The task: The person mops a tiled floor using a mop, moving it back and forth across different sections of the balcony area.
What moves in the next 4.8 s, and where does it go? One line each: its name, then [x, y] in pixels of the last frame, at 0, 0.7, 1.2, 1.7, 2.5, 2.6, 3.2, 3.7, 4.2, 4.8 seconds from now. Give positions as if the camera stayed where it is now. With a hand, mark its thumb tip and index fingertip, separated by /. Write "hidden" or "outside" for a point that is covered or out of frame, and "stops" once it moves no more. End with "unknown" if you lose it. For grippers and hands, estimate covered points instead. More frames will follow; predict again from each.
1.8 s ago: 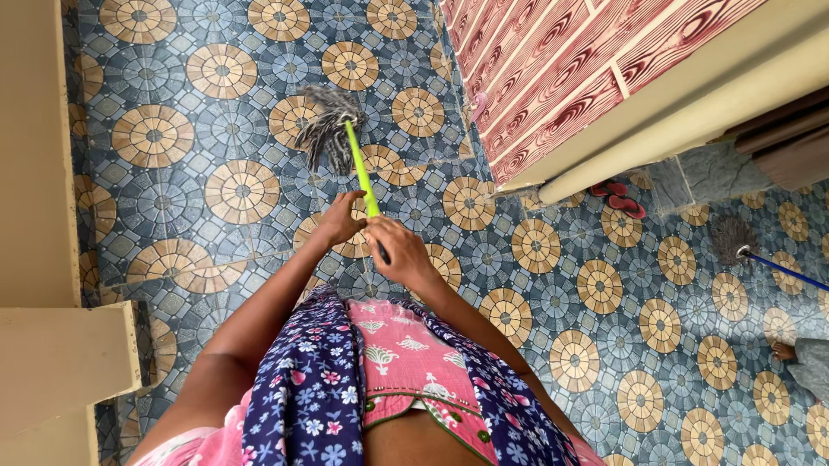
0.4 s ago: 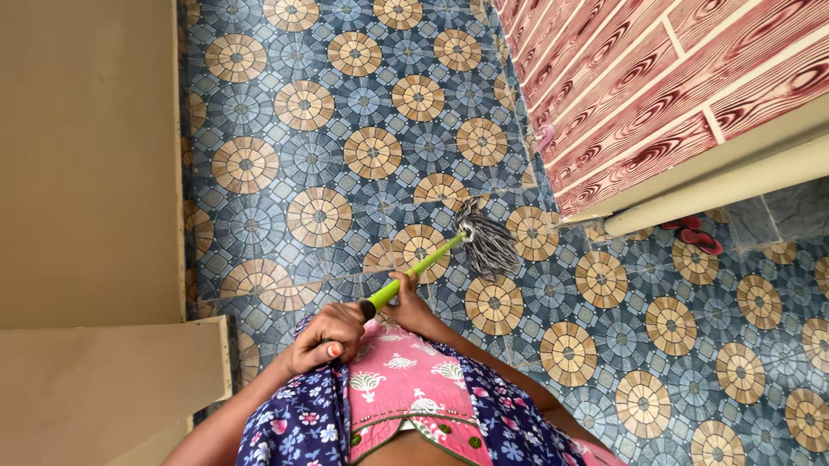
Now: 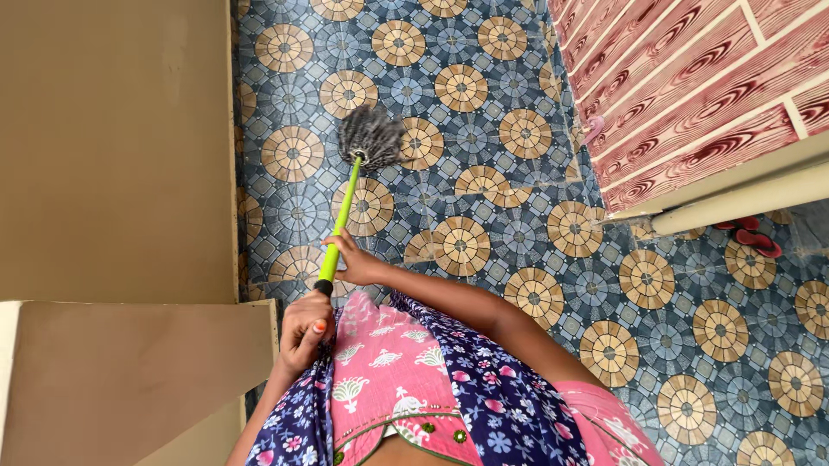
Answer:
string mop with green handle: [345, 210] [252, 323] [404, 237] [560, 340] [553, 361] [529, 334] [389, 334] [454, 325] [552, 282] [558, 355]
left hand: [320, 321]/[318, 336] outside [279, 339]/[302, 342] [470, 314]/[475, 332] [474, 428]/[471, 441] [458, 442]/[459, 449] outside outside [527, 371]/[502, 372] [471, 388]/[454, 390]
right hand: [331, 274]/[323, 239] [229, 410]/[199, 396] [375, 282]/[359, 263] [507, 340]/[511, 320] [476, 358]/[482, 346] [462, 344]/[464, 331] [370, 361]/[359, 354] [394, 345]/[394, 336] [500, 296]/[504, 283] [493, 337]/[496, 334]

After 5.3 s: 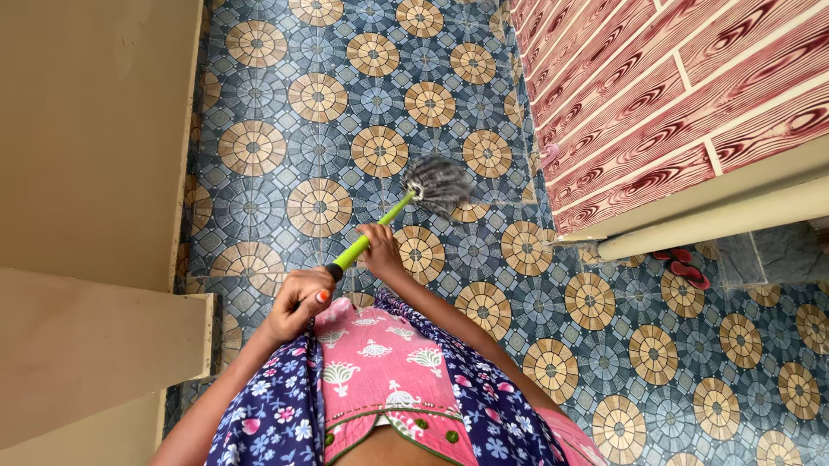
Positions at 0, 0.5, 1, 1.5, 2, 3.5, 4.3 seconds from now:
string mop with green handle: [386, 219] [175, 235] [183, 201] [310, 118] [372, 108] outside outside
left hand: [325, 295]/[311, 306] [11, 362]/[49, 371] outside [151, 116]/[165, 147] [276, 29]/[266, 55] outside outside
right hand: [364, 248]/[359, 230] [177, 300]/[158, 279] [180, 261]/[164, 248] [291, 164]/[286, 145] [360, 139]/[366, 122] outside outside

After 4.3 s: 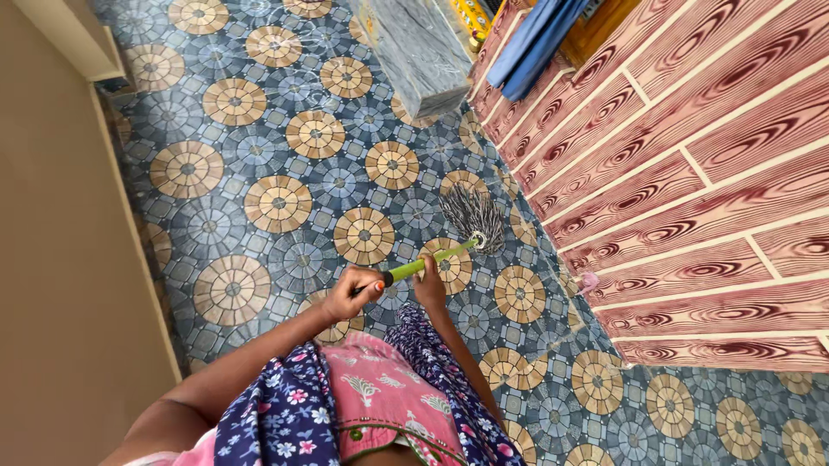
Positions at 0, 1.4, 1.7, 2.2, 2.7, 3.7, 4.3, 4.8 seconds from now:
string mop with green handle: [440, 255] [252, 166] [238, 190] [293, 365] [204, 348] [131, 249] [256, 416] [342, 334]
left hand: [381, 283]/[368, 296] [98, 111]/[101, 140] [44, 84]/[63, 127] [212, 280]/[204, 301] outside outside [161, 331]/[152, 347] [198, 357]/[185, 348]
right hand: [414, 273]/[421, 252] [248, 206]/[262, 184] [237, 215]/[252, 196] [292, 351]/[312, 341] [241, 343]/[256, 331] [187, 262]/[206, 251] [269, 378]/[309, 394] [324, 331]/[362, 331]

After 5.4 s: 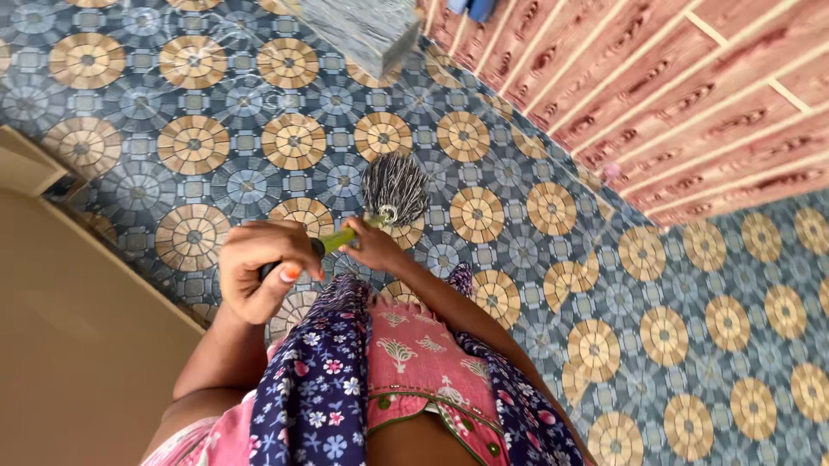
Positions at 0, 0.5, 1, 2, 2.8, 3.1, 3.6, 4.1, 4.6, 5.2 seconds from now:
string mop with green handle: [363, 228] [372, 180] [498, 106] [441, 198] [257, 324] [328, 348] [429, 286] [503, 397] outside outside
left hand: [293, 272]/[307, 279] [275, 241]/[307, 243] [487, 94]/[497, 108] [340, 180]/[365, 201] outside outside [369, 443]/[400, 419] outside outside outside
right hand: [339, 250]/[345, 231] [352, 218]/[349, 201] [466, 142]/[469, 124] [410, 231]/[407, 202] [292, 339]/[245, 343] [331, 368]/[296, 370] [412, 305]/[394, 286] [463, 374]/[458, 366] [379, 429]/[370, 430] outside

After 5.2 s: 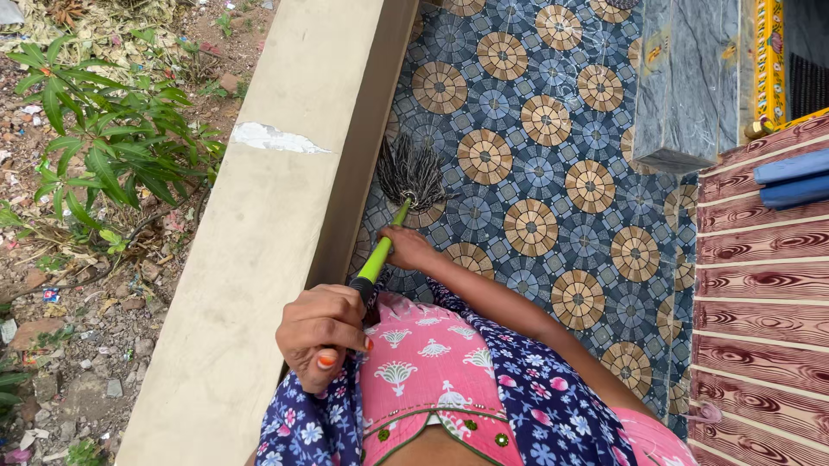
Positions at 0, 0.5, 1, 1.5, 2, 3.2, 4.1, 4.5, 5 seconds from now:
string mop with green handle: [395, 225] [463, 197] [573, 256] [585, 293] [503, 199] [586, 240] [538, 244] [462, 203] [503, 246]
left hand: [328, 356]/[367, 343] [436, 245]/[445, 260] [529, 206]/[535, 228] [562, 251]/[560, 276] [501, 267]/[503, 286] [539, 207]/[542, 230] [489, 274]/[480, 298] [473, 304]/[464, 320] [460, 300]/[457, 306]
right hand: [384, 259]/[381, 238] [438, 219]/[440, 201] [533, 254]/[545, 239] [532, 285]/[544, 270] [465, 220]/[465, 200] [538, 242]/[556, 223] [478, 256]/[489, 236] [417, 233]/[416, 211] [440, 262]/[445, 252]

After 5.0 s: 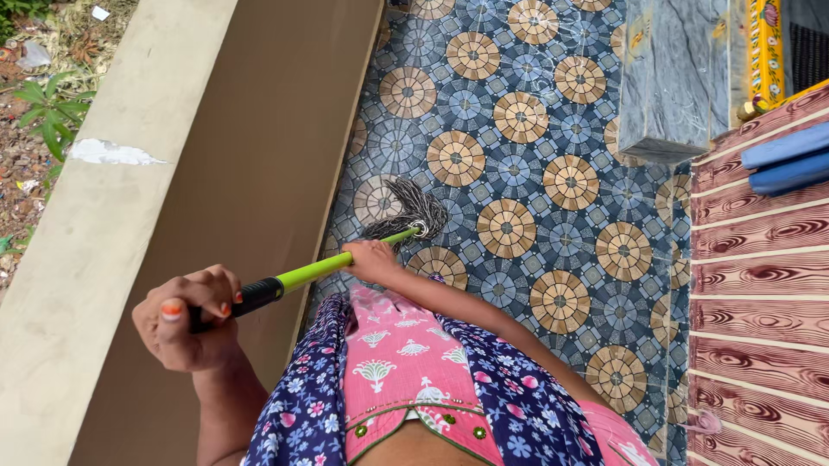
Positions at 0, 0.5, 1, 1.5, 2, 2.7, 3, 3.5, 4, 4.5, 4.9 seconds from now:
string mop with green handle: [365, 250] [558, 251] [578, 356] [524, 262] [381, 252] [516, 249] [595, 295] [564, 342] [462, 236] [316, 337] [406, 286]
left hand: [169, 308]/[213, 314] [499, 239]/[494, 263] [539, 278]/[525, 300] [451, 322]/[439, 337] [265, 376]/[284, 381] [425, 226]/[440, 240] [542, 258]/[540, 277] [501, 298]/[489, 320] [397, 320]/[403, 338] outside [264, 373]/[287, 373]
right hand: [341, 268]/[349, 258] [522, 250]/[533, 238] [547, 324]/[561, 322] [484, 273]/[484, 259] [359, 272]/[352, 253] [483, 248]/[490, 236] [555, 287]/[573, 273] [509, 320]/[519, 315] [429, 250]/[432, 232] [297, 357]/[298, 338] [384, 287]/[387, 278]

